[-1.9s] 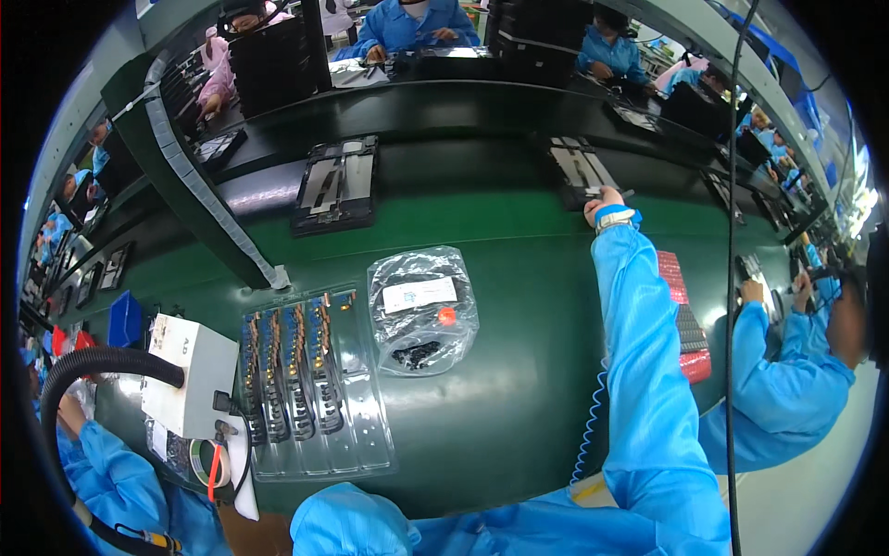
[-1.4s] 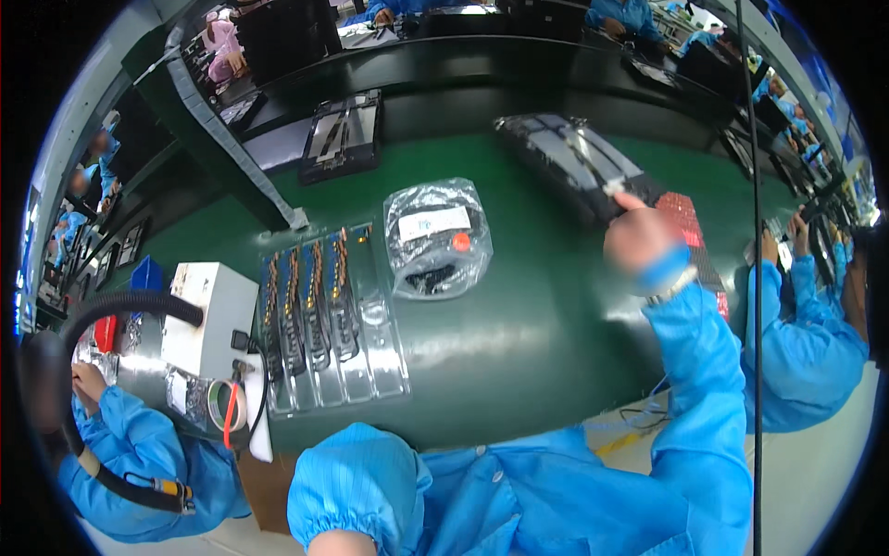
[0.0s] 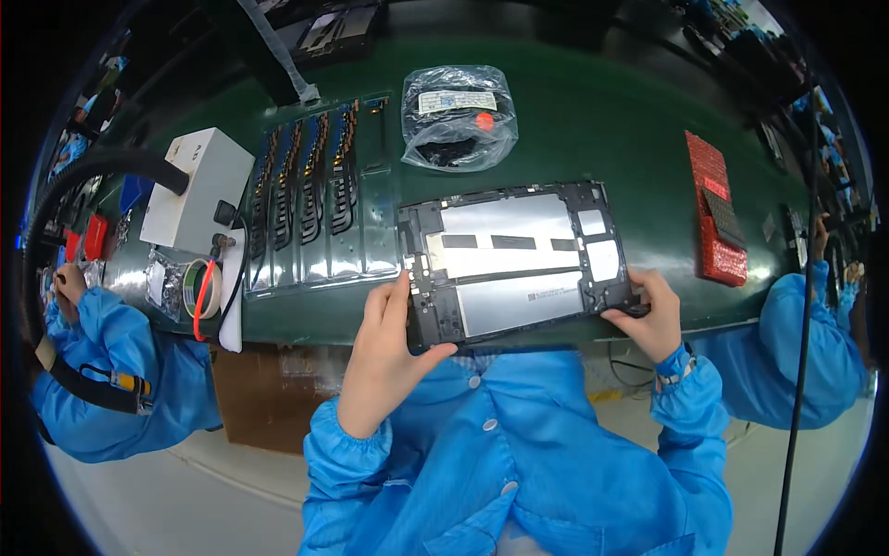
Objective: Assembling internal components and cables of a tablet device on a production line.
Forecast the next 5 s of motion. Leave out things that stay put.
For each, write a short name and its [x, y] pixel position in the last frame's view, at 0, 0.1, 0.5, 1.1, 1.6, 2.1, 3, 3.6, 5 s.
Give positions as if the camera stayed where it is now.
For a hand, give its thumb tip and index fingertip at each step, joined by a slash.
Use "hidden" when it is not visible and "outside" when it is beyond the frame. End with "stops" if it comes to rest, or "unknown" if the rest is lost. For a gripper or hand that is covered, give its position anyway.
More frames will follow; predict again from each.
open tablet with black frame and silver panel: [514, 261] [518, 256] [505, 240] stops
black tweezers: [636, 309] [636, 315] [689, 264] [487, 155] [481, 158] [578, 185] [276, 390] [563, 157] [603, 158]
left hand: [445, 346]/[403, 271] [442, 340]/[407, 270] [417, 268]/[414, 228] [407, 184]/[425, 166] [408, 183]/[426, 163] [351, 234]/[387, 193] [199, 391]/[198, 358] [486, 181]/[496, 168] [426, 188]/[435, 165]
right hand: [607, 314]/[627, 269] [607, 317]/[628, 274] [665, 235]/[643, 222] [461, 167]/[451, 149] [456, 171]/[448, 154] [530, 195]/[517, 170] [253, 419]/[242, 406] [536, 170]/[526, 164] [571, 170]/[565, 163]

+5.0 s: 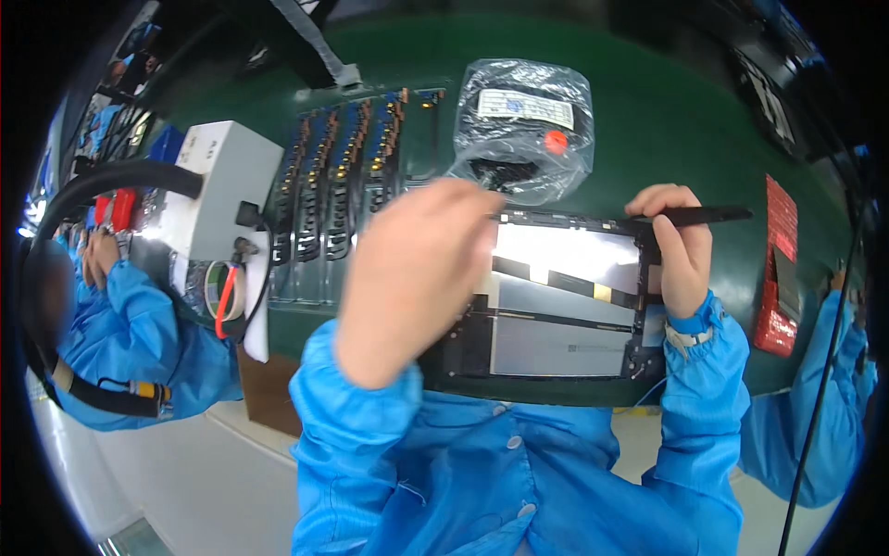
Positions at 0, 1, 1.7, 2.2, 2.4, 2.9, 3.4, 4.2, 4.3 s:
black tweezers: [692, 215] [707, 233] [656, 317] [597, 418] [592, 421] [602, 410] [601, 411] [560, 441] [556, 436]
thin black flex cable with gold connector: [433, 131] [421, 98] [584, 306] [544, 314] [551, 318] [545, 322] [571, 331] [497, 371] [499, 363]
left hand: [477, 226]/[491, 197] [410, 94]/[402, 87] [556, 427]/[569, 423] [539, 410]/[542, 397] [536, 412]/[541, 394] [523, 429]/[533, 408] [520, 425]/[538, 403] [381, 417]/[373, 414] [342, 410]/[334, 408]
right hand: [652, 220]/[647, 211] [674, 208]/[656, 195] [580, 325]/[557, 315] [552, 399]/[549, 382] [546, 398]/[541, 385] [559, 388]/[553, 376] [564, 384]/[557, 370] [525, 411]/[510, 404] [522, 413]/[507, 406]

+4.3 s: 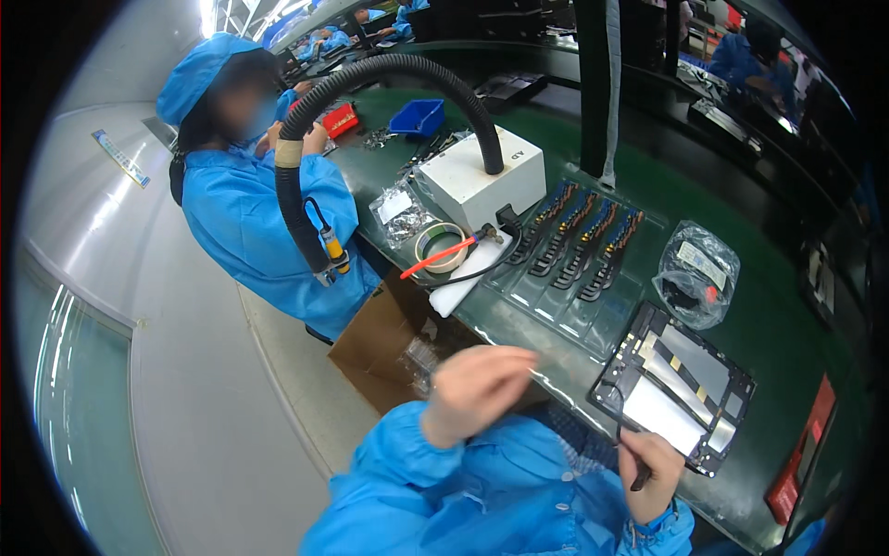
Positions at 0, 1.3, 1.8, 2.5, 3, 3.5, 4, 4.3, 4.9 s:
black tweezers: [640, 471] [622, 466] [645, 467] [646, 479] [721, 492] [720, 376] [687, 384] [681, 382] [758, 406]
thin black flex cable with gold connector: [618, 414] [590, 439] [588, 428] [585, 412] [635, 386] [673, 363] [703, 342] [705, 343] [721, 369]
left hand: [525, 377]/[531, 369] [565, 438]/[577, 418] [597, 443]/[606, 431] [590, 385]/[599, 373] [617, 281]/[616, 278] [710, 309]/[714, 302] [696, 322]/[717, 314] [694, 330]/[718, 323] [676, 347]/[712, 341]
right hand: [624, 448]/[624, 434] [593, 459]/[593, 448] [608, 444]/[616, 434] [613, 440]/[625, 426] [691, 465]/[700, 458] [728, 370]/[731, 352] [708, 371]/[710, 349] [704, 371]/[708, 354] [751, 398]/[756, 385]

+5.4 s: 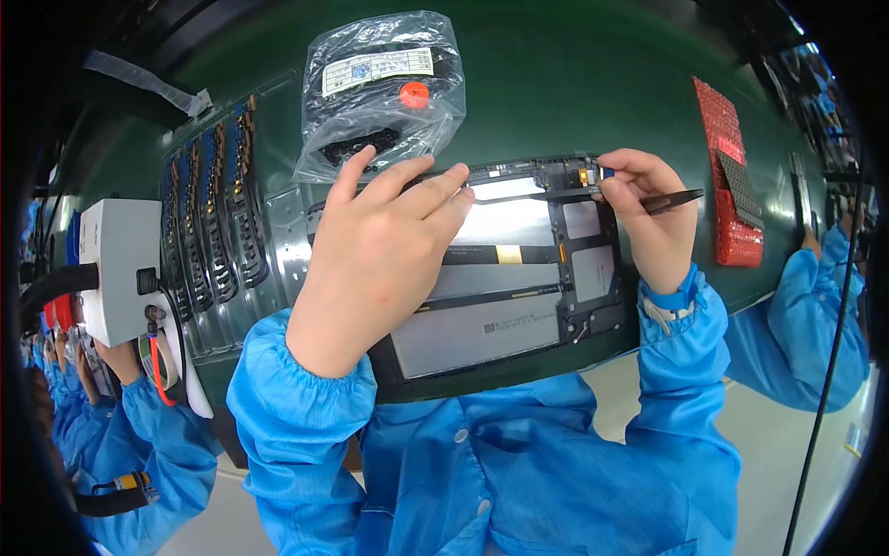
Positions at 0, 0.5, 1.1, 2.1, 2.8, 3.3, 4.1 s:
open tablet with black frame and silver panel: [475, 271] [475, 271] [475, 271] [464, 272] [474, 295] [705, 408] [444, 291]
black tweezers: [664, 202] [657, 185] [603, 207] [513, 216] [505, 239] [525, 206] [586, 100]
thin black flex cable with gold connector: [535, 193] [530, 188] [547, 190] [498, 239] stops
left hand: [424, 218]/[459, 193] [431, 214]/[452, 193] [441, 222]/[462, 205] [472, 434]/[508, 404] [471, 392]/[491, 355] [593, 441]/[646, 427] [574, 349]/[566, 290]
right hand: [600, 179]/[597, 154] [606, 173]/[602, 150] [595, 188]/[593, 163] [539, 186]/[488, 158] [526, 224]/[487, 195] [634, 225]/[603, 133] [587, 136]/[495, 65]

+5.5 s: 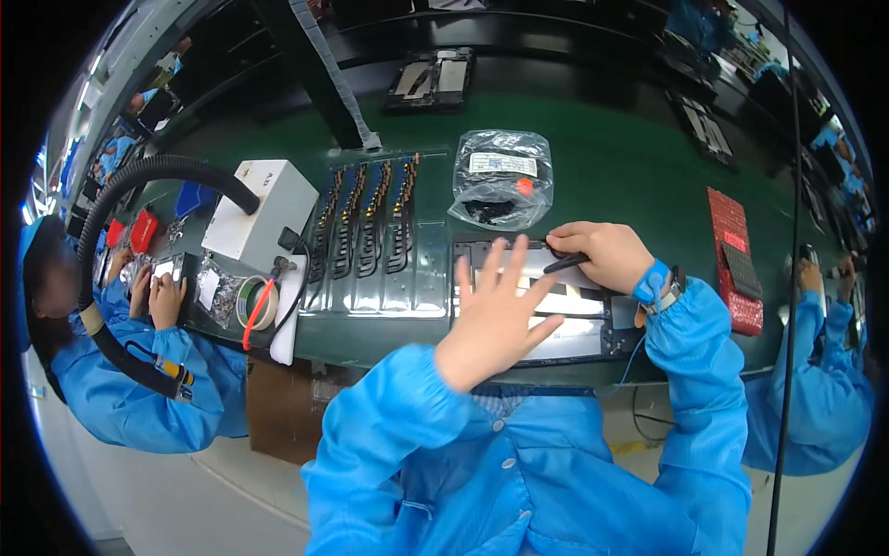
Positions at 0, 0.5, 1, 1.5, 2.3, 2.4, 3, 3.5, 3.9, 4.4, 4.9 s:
open tablet with black frame and silver panel: [547, 302] [551, 302] [600, 144] [538, 97] [521, 114] [517, 113] [499, 116] [479, 114] [469, 115] [459, 112] [451, 114]
black tweezers: [567, 263] [656, 292] [641, 184] [619, 110] [591, 119] [592, 118] [595, 115] stops
left hand: [549, 319]/[547, 273] [474, 387]/[437, 322] [517, 200]/[484, 122] [502, 86]/[501, 63] [507, 89]/[513, 76] [504, 89]/[510, 76] [494, 87]/[495, 76] [476, 79]/[476, 67] [466, 85]/[469, 72] [461, 85]/[462, 74] [457, 84]/[454, 73]
right hand: [584, 260]/[552, 243] [642, 297]/[650, 267] [696, 183]/[686, 178] [600, 103]/[597, 110] [586, 117]/[594, 115] [589, 117]/[595, 113] stops

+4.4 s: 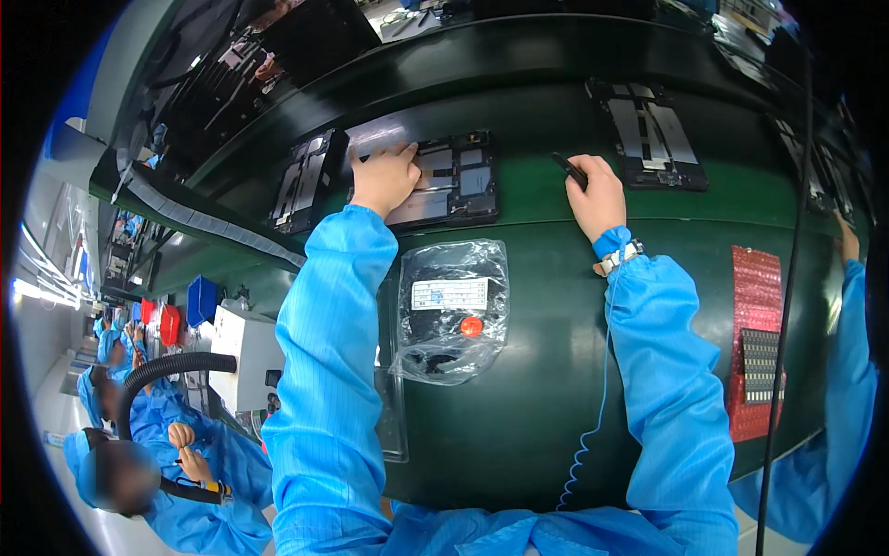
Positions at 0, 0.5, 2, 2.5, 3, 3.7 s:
open tablet with black frame and silver panel: [425, 181] [418, 183] [388, 180] [388, 180] [388, 180] [350, 188]
black tweezers: [575, 171] [578, 171] [584, 163] [562, 264] [428, 168] [357, 198]
left hand: [408, 163]/[410, 144] [404, 163]/[402, 144] [410, 419]/[414, 380] [566, 348]/[563, 333] [555, 378]/[582, 366] [576, 393]/[607, 385]

